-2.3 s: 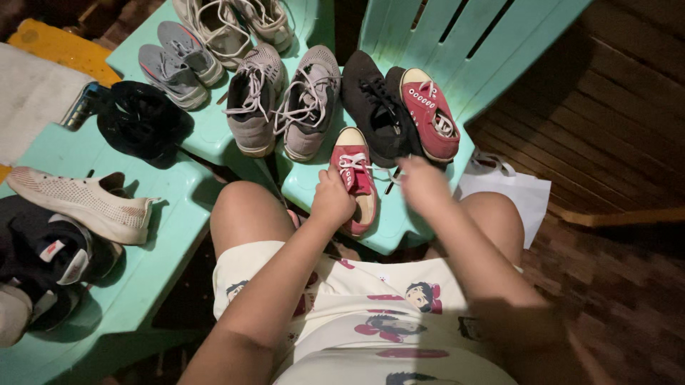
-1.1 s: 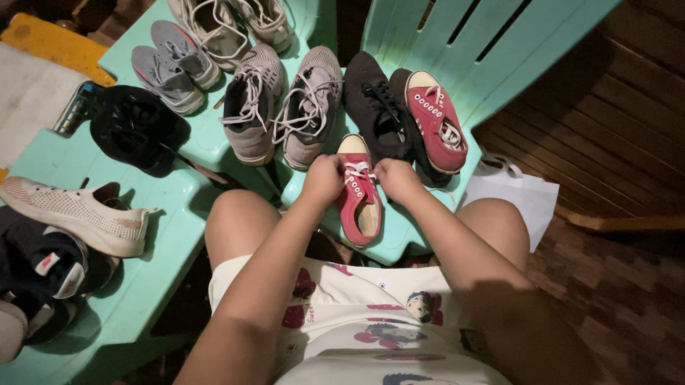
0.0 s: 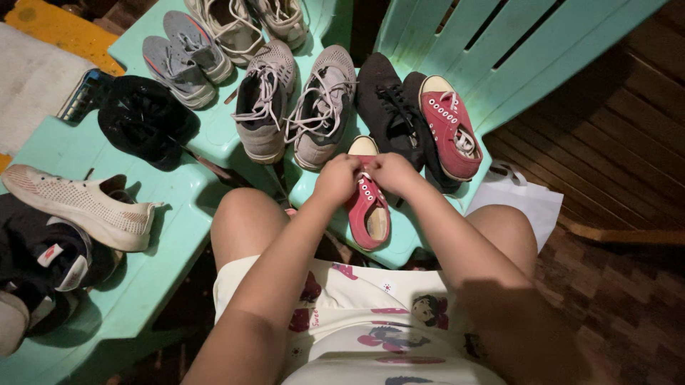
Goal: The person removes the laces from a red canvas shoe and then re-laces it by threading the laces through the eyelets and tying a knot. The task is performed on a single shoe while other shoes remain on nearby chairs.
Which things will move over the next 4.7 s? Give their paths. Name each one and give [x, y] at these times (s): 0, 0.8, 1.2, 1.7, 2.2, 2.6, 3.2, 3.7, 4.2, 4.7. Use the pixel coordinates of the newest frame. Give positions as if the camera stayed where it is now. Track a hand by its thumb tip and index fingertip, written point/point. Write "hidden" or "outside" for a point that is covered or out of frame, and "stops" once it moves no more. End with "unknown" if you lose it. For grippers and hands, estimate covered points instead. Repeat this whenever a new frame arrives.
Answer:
white shoelace: [364, 174] [373, 174] [375, 174] [371, 174] [371, 177] [388, 184] [386, 193] [360, 171] [355, 170] [367, 170]
left hand: [360, 172]/[359, 169] [366, 183]/[369, 174] [371, 182]/[367, 178] [360, 170]/[354, 170] [361, 205]/[350, 186] [360, 200]/[349, 190] [360, 194]/[352, 194] [348, 196]/[349, 190] [354, 185]/[353, 185] [343, 162]/[342, 164]
right hand: [371, 173]/[375, 172] [382, 176]/[380, 171] [385, 185]/[380, 177] [377, 180]/[382, 191] [415, 184]/[411, 180] [614, 178]/[603, 169] [544, 172]/[526, 165] [361, 182]/[360, 185] [360, 177]/[361, 177] [388, 196]/[400, 177]

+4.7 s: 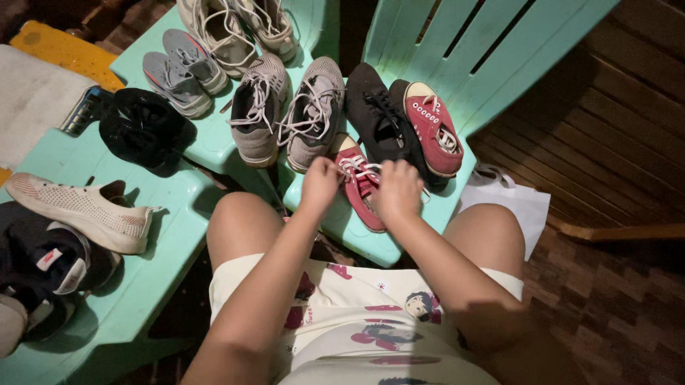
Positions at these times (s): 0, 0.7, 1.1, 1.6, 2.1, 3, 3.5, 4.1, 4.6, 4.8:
red canvas shoe: [359, 184] [361, 185] [362, 182] [360, 183] [360, 189] [360, 193] [358, 201] [358, 194] [364, 191] [365, 191]
white shoelace: [356, 169] [363, 176] [364, 169] [358, 170] [355, 175] [363, 186] [343, 187] [353, 199] [363, 169] [365, 168]
left hand: [333, 162]/[332, 164] [361, 210]/[354, 210] [346, 190]/[343, 190] [356, 189]/[343, 186] [346, 180]/[340, 182] [299, 153]/[300, 153] [322, 176]/[325, 177] [290, 180]/[290, 171] [368, 179]/[362, 179] [369, 179]/[364, 177]
right hand: [377, 191]/[386, 172] [385, 191]/[386, 190] [387, 190]/[387, 190] [384, 193]/[385, 193] [381, 196]/[383, 197] [374, 196]/[385, 181] [366, 182]/[353, 175] [372, 200]/[380, 183] [382, 183]/[382, 182] [383, 182]/[382, 182]

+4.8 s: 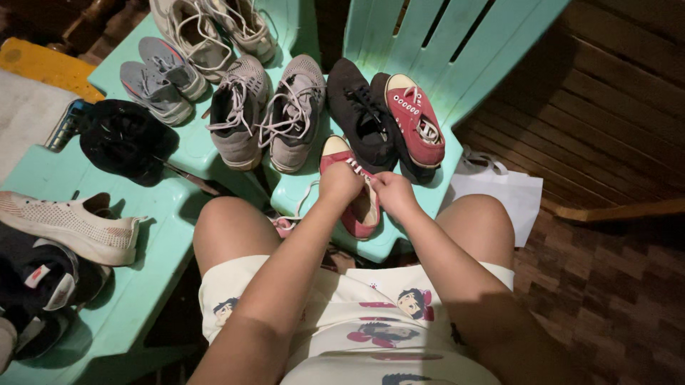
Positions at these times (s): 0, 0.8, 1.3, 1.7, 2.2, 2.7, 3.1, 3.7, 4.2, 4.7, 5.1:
white shoelace: [354, 167] [355, 170] [361, 176] [354, 179] [356, 179] [346, 177] [347, 177] [352, 181] [343, 176] stops
left hand: [358, 178]/[353, 176] [360, 182]/[357, 177] [354, 203]/[320, 167] [359, 209]/[316, 169] [360, 215]/[319, 170] [352, 211]/[332, 177] [351, 210]/[335, 176] [342, 200]/[330, 188] [336, 198]/[327, 186] stops
right hand: [372, 180]/[372, 180] [369, 174]/[365, 174] [558, 158]/[549, 157] [396, 186]/[390, 175] [436, 195]/[436, 198] [360, 180]/[362, 173] [362, 182]/[365, 179] [406, 187]/[401, 185] [356, 198]/[365, 192] [361, 191]/[368, 184] [364, 187]/[363, 187]

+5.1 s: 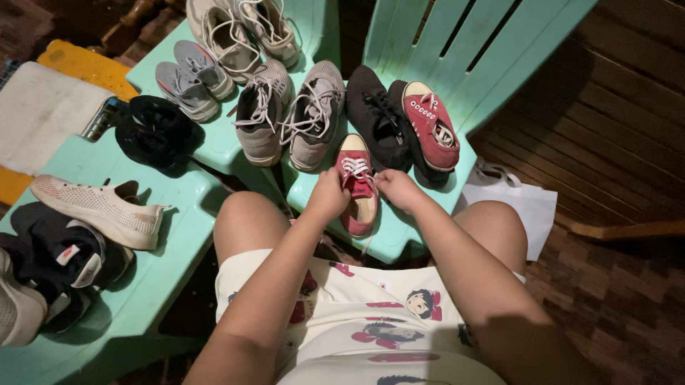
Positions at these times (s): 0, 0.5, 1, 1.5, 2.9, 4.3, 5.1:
white shoelace: [359, 171] [362, 170] [377, 175] [366, 183] [350, 172] [363, 169] [364, 168]
left hand: [346, 191]/[339, 177] [348, 187]/[338, 178] [354, 186]/[343, 180] [353, 186]/[344, 185] [338, 180]/[334, 179] [356, 185]/[354, 185] [353, 186]/[351, 186]
right hand: [377, 182]/[376, 183] [393, 167]/[391, 171] [667, 113]/[649, 112] [427, 159]/[423, 154] [354, 185]/[361, 170] [376, 186]/[383, 189] [379, 186]/[386, 190]

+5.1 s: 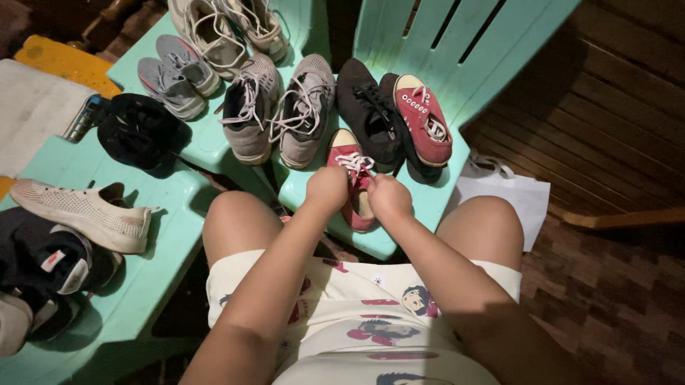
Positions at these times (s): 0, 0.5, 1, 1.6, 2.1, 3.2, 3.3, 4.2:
left hand: [344, 182]/[342, 182] [320, 203]/[316, 198] [355, 184]/[341, 183] [337, 187]/[334, 171] [365, 167]/[354, 163] [353, 174]/[351, 168] [353, 174]/[351, 167] [344, 176]/[342, 174]
right hand: [371, 181]/[378, 186] [365, 180]/[374, 181] [358, 170]/[362, 166] [374, 174]/[376, 167] [369, 174]/[374, 174] [367, 174]/[364, 169] [365, 172]/[361, 164] [358, 172]/[361, 170]

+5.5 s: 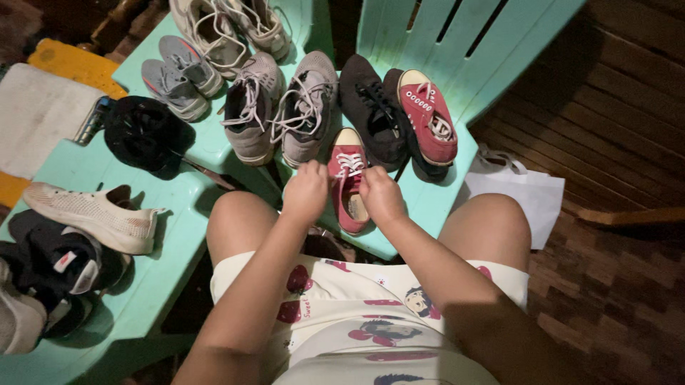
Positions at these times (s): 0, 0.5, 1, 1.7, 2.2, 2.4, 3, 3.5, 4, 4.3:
white shoelace: [348, 166] [349, 166] [349, 168] [324, 197] [329, 189] [328, 186] [351, 159] stops
left hand: [325, 179]/[323, 176] [340, 173]/[334, 176] [336, 169]/[330, 168] [324, 159]/[327, 160] [270, 167]/[283, 137] [291, 165]/[301, 148] [369, 174]/[364, 177] [366, 171]/[364, 171] [362, 173]/[362, 172] [370, 178]/[364, 174]
right hand: [364, 178]/[365, 176] [363, 180]/[369, 173] [366, 182]/[372, 180] [338, 169]/[334, 154] [356, 174]/[358, 158] [364, 186]/[373, 169] [377, 173]/[375, 176] stops

